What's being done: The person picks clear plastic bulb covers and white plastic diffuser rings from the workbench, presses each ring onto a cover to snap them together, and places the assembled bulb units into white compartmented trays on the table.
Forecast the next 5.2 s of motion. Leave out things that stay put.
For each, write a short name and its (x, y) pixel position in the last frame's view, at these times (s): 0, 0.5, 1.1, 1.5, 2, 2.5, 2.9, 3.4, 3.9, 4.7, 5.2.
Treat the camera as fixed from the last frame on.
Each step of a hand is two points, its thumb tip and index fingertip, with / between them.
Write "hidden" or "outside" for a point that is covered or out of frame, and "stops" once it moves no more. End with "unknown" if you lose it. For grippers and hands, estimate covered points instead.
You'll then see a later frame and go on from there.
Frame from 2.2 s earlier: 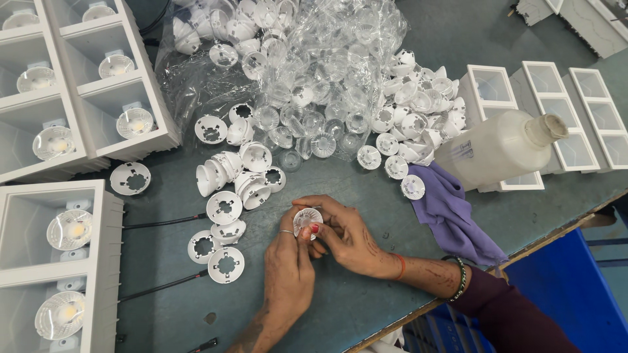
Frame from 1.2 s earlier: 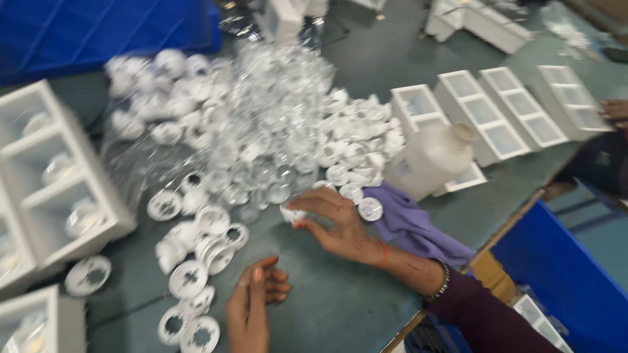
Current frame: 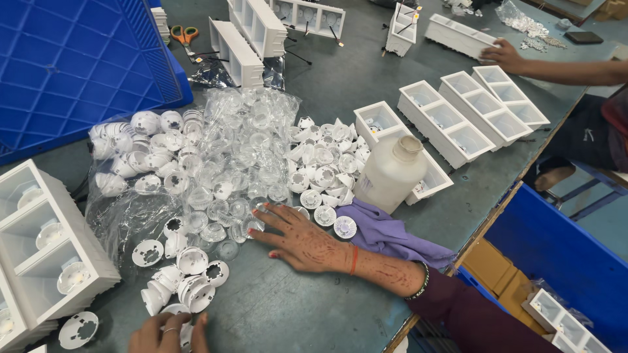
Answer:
clear plastic bulb cover: (253, 227) (252, 245) (264, 263) (263, 270) (268, 269) (271, 269) (274, 263) (284, 250) stops
white plastic diffuser ring: (190, 324) (193, 310) (205, 307) (261, 311) (248, 311) (247, 311) (248, 312) (233, 309) (233, 302) (235, 294) (237, 291)
left hand: (203, 316)/(184, 315) (205, 330)/(198, 314) (219, 322)/(212, 303) (285, 327)/(279, 314) (277, 322)/(261, 289) (281, 320)/(257, 287) (290, 303)/(264, 280) (279, 288)/(254, 263) (264, 279)/(257, 253) (262, 274)/(254, 250) (243, 269)/(256, 248)
right hand: (274, 254)/(254, 233) (272, 265)/(252, 247) (276, 282)/(266, 273) (285, 285)/(263, 259) (285, 285)/(266, 261) (284, 289)/(275, 251) (295, 272)/(275, 245) (300, 253)/(280, 231) stops

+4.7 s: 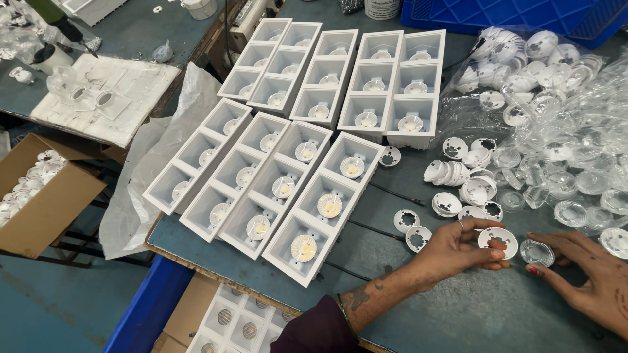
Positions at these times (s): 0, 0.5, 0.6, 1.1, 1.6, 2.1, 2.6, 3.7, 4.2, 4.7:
white plastic diffuser ring: (498, 244) (509, 245) (510, 247) (511, 253) (515, 255) (510, 247) (509, 248) (511, 253) stops
left hand: (495, 252)/(500, 228) (486, 231)/(508, 229) (489, 232)/(509, 230) (501, 248)/(506, 238) (506, 253)/(511, 245) (497, 237)/(507, 235) (497, 238)/(505, 236) (499, 242)/(507, 239) (501, 245)/(510, 238) (501, 245)/(507, 242)

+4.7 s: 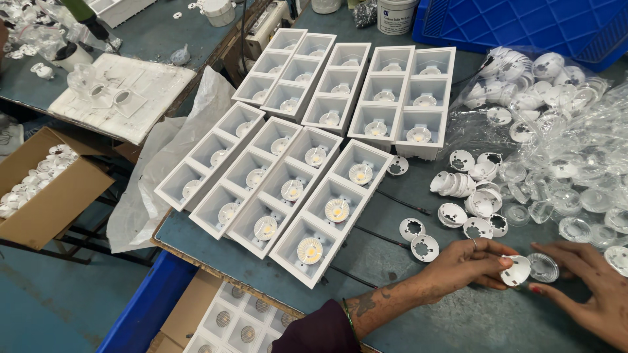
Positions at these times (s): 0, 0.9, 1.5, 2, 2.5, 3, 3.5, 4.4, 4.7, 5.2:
clear plastic bulb cover: (543, 268) (543, 269) (543, 269) (543, 269) (543, 269) (541, 286) (534, 283) (523, 293) (513, 295) (505, 305)
white plastic diffuser ring: (515, 270) (527, 287) (526, 287) (514, 284) (496, 283) (488, 281) (494, 280) (487, 276) (489, 283) (492, 301)
left hand: (505, 261)/(510, 259) (524, 283)/(524, 278) (521, 284)/(520, 279) (509, 278)/(511, 274) (492, 279)/(499, 271) (480, 278)/(487, 267) (482, 275)/(490, 259) (476, 269)/(487, 259) (480, 283)/(488, 265) (480, 292)/(494, 284)

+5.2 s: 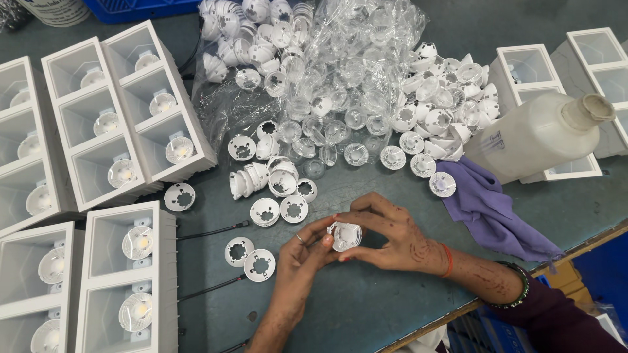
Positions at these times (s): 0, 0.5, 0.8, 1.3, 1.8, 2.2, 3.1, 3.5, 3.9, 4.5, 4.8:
clear plastic bulb cover: (346, 236) (341, 236) (342, 236) (346, 236) (345, 236) (343, 233) (328, 228) (328, 231) (321, 222) (319, 213) (333, 186)
white plastic diffuser ring: (341, 235) (336, 233) (337, 232) (343, 235) (344, 235) (343, 233) (328, 228) (328, 231) (321, 221) (319, 214) (333, 188)
left hand: (328, 238)/(335, 219) (322, 234)/(328, 216) (321, 233)/(327, 215) (327, 238)/(334, 218) (326, 238)/(337, 220) (337, 242)/(342, 217) (325, 234)/(322, 210) (324, 236)/(318, 213) (319, 226)/(315, 206) (305, 211)/(323, 213) (324, 224)/(336, 228)
right hand: (344, 257)/(337, 217) (346, 258)/(331, 217) (344, 259)/(333, 218) (342, 263)/(345, 218) (341, 262)/(346, 218) (338, 267)/(351, 219) (342, 233)/(316, 205) (339, 232)/(315, 210) (328, 223)/(310, 204) (329, 225)/(312, 199) (341, 199)/(328, 182)

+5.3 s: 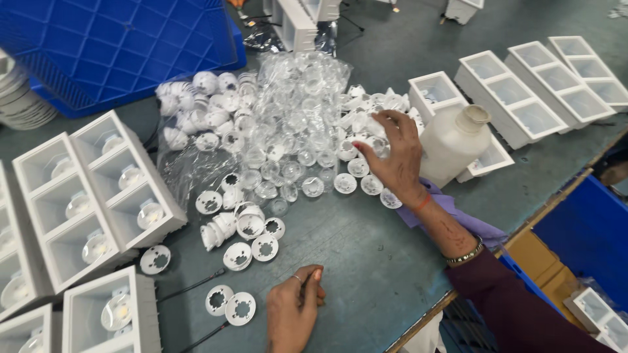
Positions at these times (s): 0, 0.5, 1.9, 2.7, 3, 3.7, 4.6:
clear plastic bulb cover: (313, 186) (311, 218) (305, 250) (304, 258) stops
white plastic diffuser ring: (265, 247) (265, 247) (300, 252) (301, 256) (301, 258) (301, 259) (306, 257)
left hand: (316, 273)/(318, 269) (274, 257)/(260, 236) (303, 268)/(293, 240) (289, 263)/(297, 242) (291, 264)/(299, 242) (290, 264)/(299, 246) (295, 264)/(300, 246)
right hand: (356, 146)/(369, 122) (313, 229)/(298, 208) (320, 267)/(299, 237) (319, 271)/(301, 244) (319, 270)/(300, 245) (320, 273)/(299, 244) (316, 278)/(312, 243)

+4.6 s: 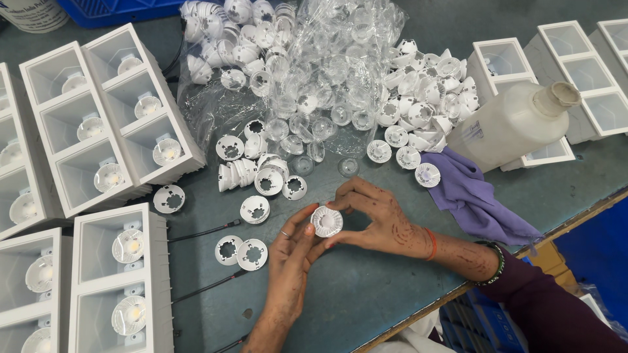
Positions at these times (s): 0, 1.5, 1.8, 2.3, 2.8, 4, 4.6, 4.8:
clear plastic bulb cover: (327, 222) (321, 227) (319, 227) (311, 228) (314, 222) (418, 89) hidden hidden
white plastic diffuser ring: (327, 222) (321, 227) (319, 228) (311, 228) (314, 222) (418, 90) hidden hidden
clear plastic bulb cover: (348, 167) (348, 167) (348, 167) (348, 167) (348, 167) (348, 167) (340, 157) (329, 175)
white plastic diffuser ring: (255, 209) (255, 209) (255, 209) (255, 209) (255, 209) (255, 209) (233, 200) (240, 204)
left hand: (310, 225)/(317, 207) (315, 231)/(320, 214) (314, 231)/(317, 212) (307, 229)/(306, 209) (307, 226)/(312, 211) (313, 232)/(307, 211) (287, 213)/(283, 193) (291, 209)/(285, 187)
right hand: (329, 242)/(331, 207) (330, 234)/(304, 204) (327, 234)/(306, 199) (320, 230)/(296, 204) (324, 226)/(299, 204) (413, 107)/(417, 70) (332, 178)/(329, 160) (325, 185)/(318, 172)

